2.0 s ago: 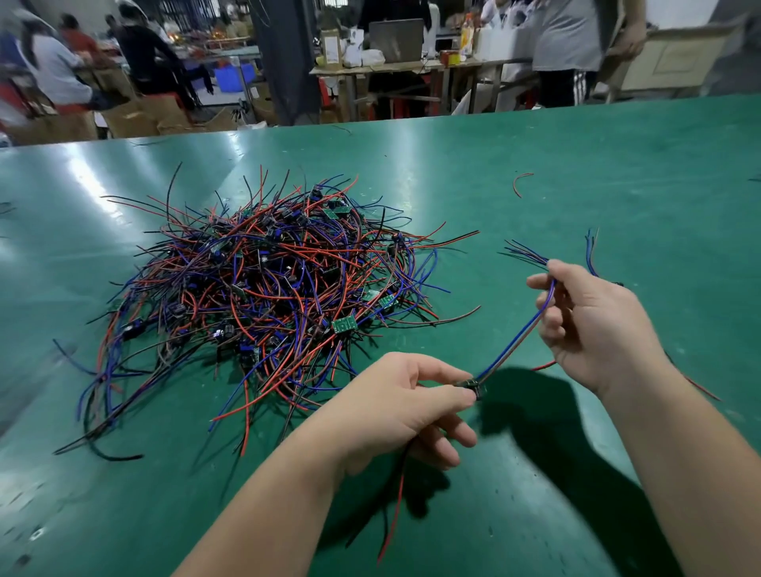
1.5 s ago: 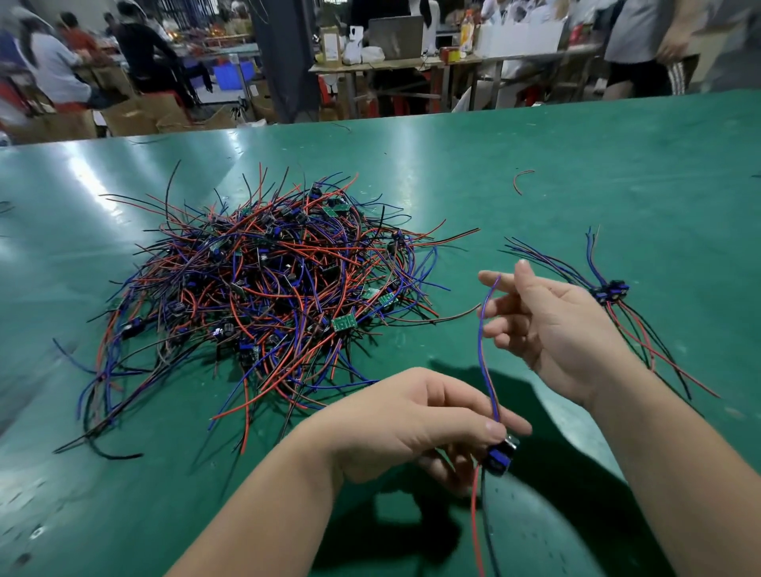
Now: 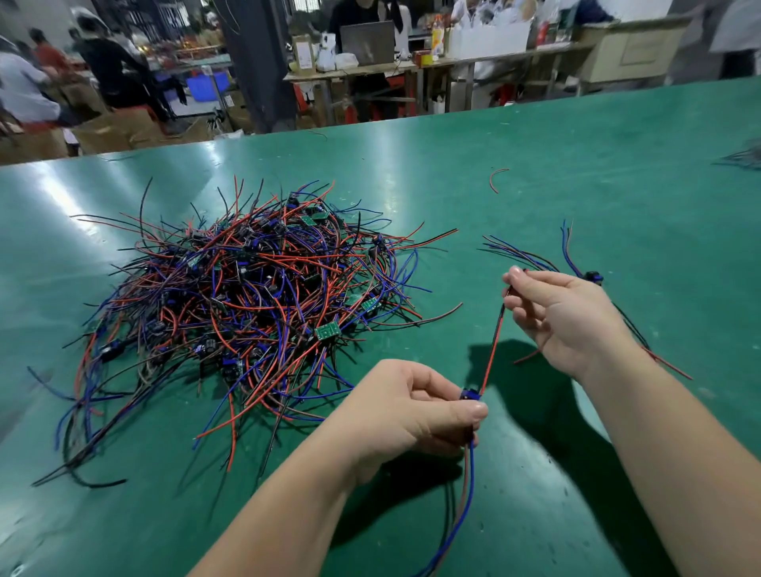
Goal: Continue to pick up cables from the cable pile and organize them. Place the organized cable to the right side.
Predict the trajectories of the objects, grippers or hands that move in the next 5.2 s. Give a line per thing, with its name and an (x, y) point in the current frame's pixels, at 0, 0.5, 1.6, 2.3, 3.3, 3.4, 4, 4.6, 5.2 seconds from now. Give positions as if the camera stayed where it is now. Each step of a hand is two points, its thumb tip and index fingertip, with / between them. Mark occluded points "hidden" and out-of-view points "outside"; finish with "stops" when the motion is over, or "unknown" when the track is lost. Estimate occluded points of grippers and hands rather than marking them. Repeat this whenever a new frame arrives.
red, black and blue cable with small circuit board: (471, 399) (436, 337) (581, 293) (571, 296) stops
red, black and blue cable with small circuit board: hidden hidden hidden (349, 278) (471, 397) (474, 403) (489, 430) (408, 309) (452, 364)
left hand: (484, 411)/(468, 406) (427, 341)/(435, 344) (334, 348)/(325, 311) (349, 288)/(343, 278) (487, 399)/(482, 400) (490, 403)/(485, 407) (495, 416)/(506, 408) (445, 333)/(397, 323) (457, 357)/(455, 353)
right hand: (506, 271)/(509, 277) (422, 350)/(427, 339) (577, 295)/(570, 285) (478, 302)/(467, 284) (490, 287)/(491, 290) (495, 284)/(494, 285) (529, 254)/(485, 291) (468, 311)/(444, 312) (446, 320)/(439, 324)

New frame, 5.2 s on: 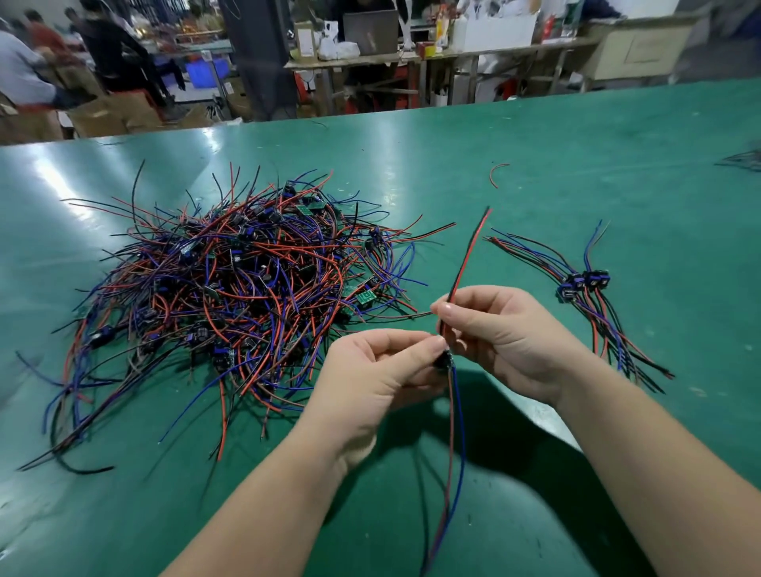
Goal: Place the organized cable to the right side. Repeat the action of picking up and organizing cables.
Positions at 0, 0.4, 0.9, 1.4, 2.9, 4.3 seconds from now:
red, black and blue cable with small circuit board: (445, 356) (462, 431) (417, 349) (541, 295) (551, 301) (551, 301)
red, black and blue cable with small circuit board: hidden hidden hidden hidden (393, 314) (428, 325)
left hand: (450, 349)/(448, 345) (473, 420)/(466, 424) (420, 334)/(413, 335) (396, 318)/(408, 324) (375, 289)/(393, 287) (437, 332)/(421, 331)
right hand: (441, 312)/(433, 316) (490, 278)/(488, 283) (415, 351)/(424, 318) (527, 301)/(538, 291) (410, 351)/(403, 331) (439, 314)/(430, 318)

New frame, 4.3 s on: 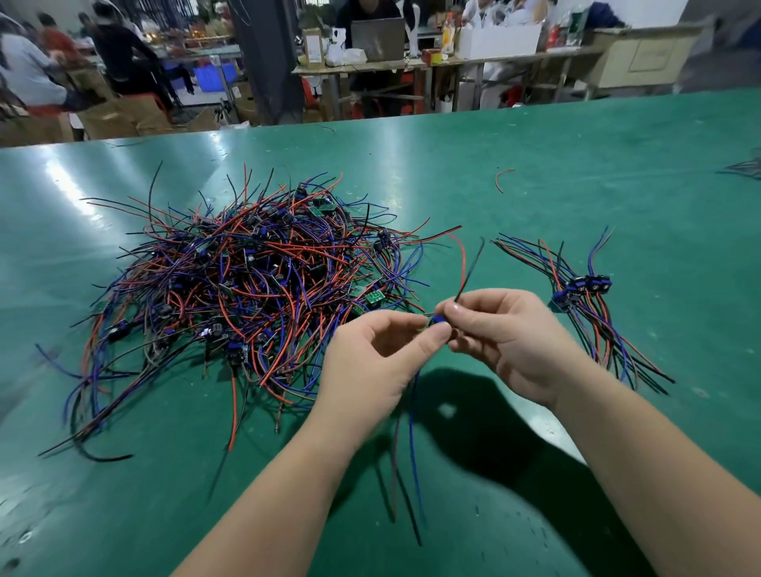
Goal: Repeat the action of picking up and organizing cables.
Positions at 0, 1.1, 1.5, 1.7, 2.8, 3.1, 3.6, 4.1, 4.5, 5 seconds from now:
red, black and blue cable with small circuit board: (438, 324) (460, 375) (453, 350) (431, 320) (454, 359) (459, 396) (434, 371) (440, 322) (549, 312) (551, 309)
left hand: (447, 329)/(431, 329) (467, 377)/(454, 342) (466, 356)/(455, 340) (437, 327)/(423, 308) (464, 348)/(464, 351) (480, 392)/(468, 394) (452, 361)/(441, 363) (423, 320)/(445, 321) (344, 319)/(341, 298) (358, 332)/(328, 340)
right hand: (449, 313)/(439, 317) (516, 272)/(527, 282) (498, 277)/(480, 285) (436, 379)/(436, 341) (448, 333)/(438, 329) (472, 301)/(475, 302) (524, 265)/(502, 284) (434, 334)/(438, 321) (554, 310)/(545, 312) (525, 297)/(519, 286)

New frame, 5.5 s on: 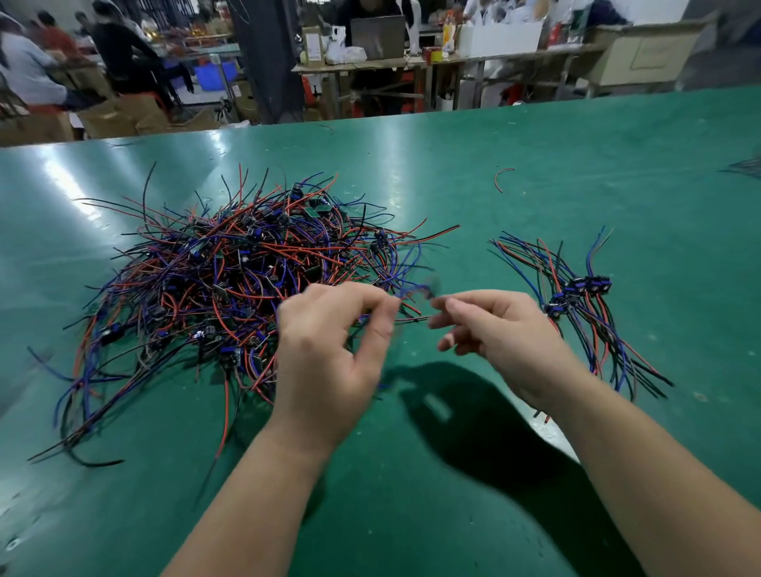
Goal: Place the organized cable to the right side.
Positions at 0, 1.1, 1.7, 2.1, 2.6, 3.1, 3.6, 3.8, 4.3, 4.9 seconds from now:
red, black and blue cable with small circuit board: (426, 289) (427, 321) (440, 347) (461, 372) (451, 373) (424, 318) (409, 297) (418, 326) (502, 276) (436, 357)
left hand: (391, 295)/(393, 308) (429, 329)/(435, 334) (440, 348)/(446, 351) (459, 369)/(463, 378) (450, 373)/(452, 378) (417, 319)/(431, 319) (441, 339)/(436, 344) (464, 371)/(461, 378) (298, 269)/(321, 278) (451, 365)/(447, 378)
right hand: (441, 306)/(428, 307) (436, 310)/(430, 315) (435, 333)/(426, 333) (512, 266)/(502, 269) (526, 266)/(537, 279) (464, 313)/(466, 304) (431, 310)/(418, 303) (431, 308)/(428, 309) (515, 253)/(493, 240) (434, 344)/(426, 290)

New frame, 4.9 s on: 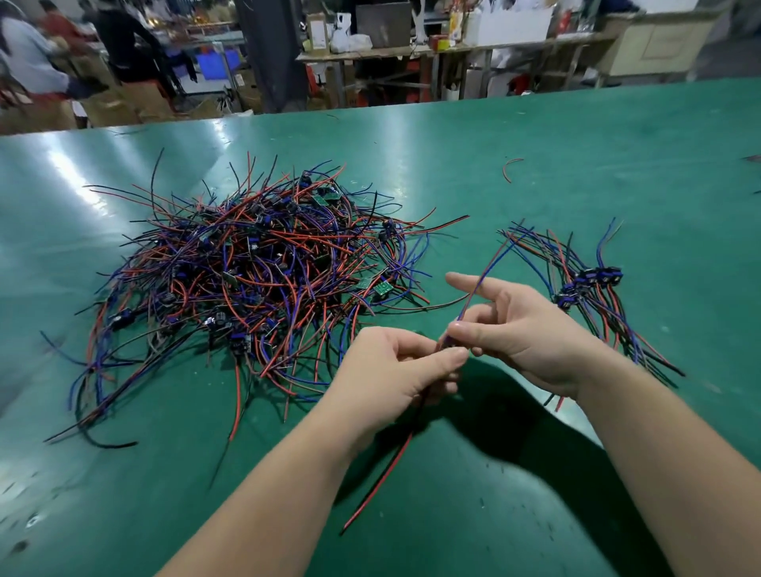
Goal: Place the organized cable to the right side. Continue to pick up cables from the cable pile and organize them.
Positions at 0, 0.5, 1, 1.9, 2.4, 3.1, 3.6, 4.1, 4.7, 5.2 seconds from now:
red, black and blue cable with small circuit board: (449, 345) (474, 395) (446, 354) (557, 295) (558, 292) hidden hidden hidden (567, 294) hidden
red, black and blue cable with small circuit board: hidden hidden hidden hidden hidden hidden (440, 280) (481, 305) (450, 324) (461, 347)
left hand: (464, 353)/(460, 366) (501, 392)/(490, 416) (457, 339)/(461, 358) (419, 320)/(431, 321) (343, 329)/(338, 315) (348, 305)/(341, 316) (466, 346)/(468, 348) (447, 376)/(474, 381) (453, 335)/(454, 340) (465, 346)/(462, 356)
right hand: (448, 332)/(439, 279) (490, 292)/(482, 290) (462, 299)/(469, 295) (539, 294)/(541, 290) (540, 290)/(541, 284) (505, 294)/(492, 285) (503, 257)/(464, 255) (481, 284)/(450, 274) (456, 303)/(492, 283) (461, 314)/(451, 317)

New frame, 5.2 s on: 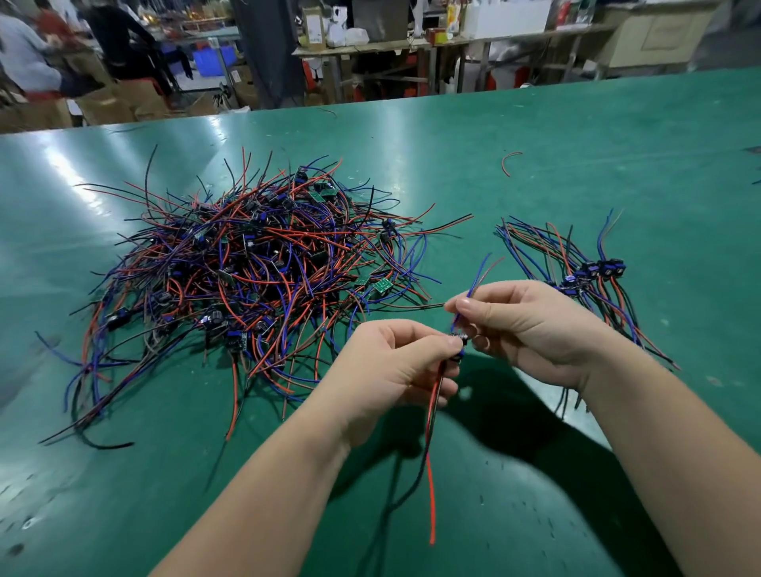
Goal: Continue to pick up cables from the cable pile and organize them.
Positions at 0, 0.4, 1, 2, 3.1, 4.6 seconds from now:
red, black and blue cable with small circuit board: (458, 343) (519, 436) (473, 354) (497, 406) (465, 338) (465, 299)
left hand: (462, 342)/(459, 352) (522, 443)/(512, 444) (479, 351)/(478, 360) (497, 405)/(527, 398) (477, 345)/(464, 339) (441, 327)/(461, 327)
right hand: (458, 309)/(448, 313) (545, 261)/(543, 266) (469, 308)/(459, 314) (513, 253)/(515, 266) (456, 313)/(453, 313) (459, 315)/(458, 294)

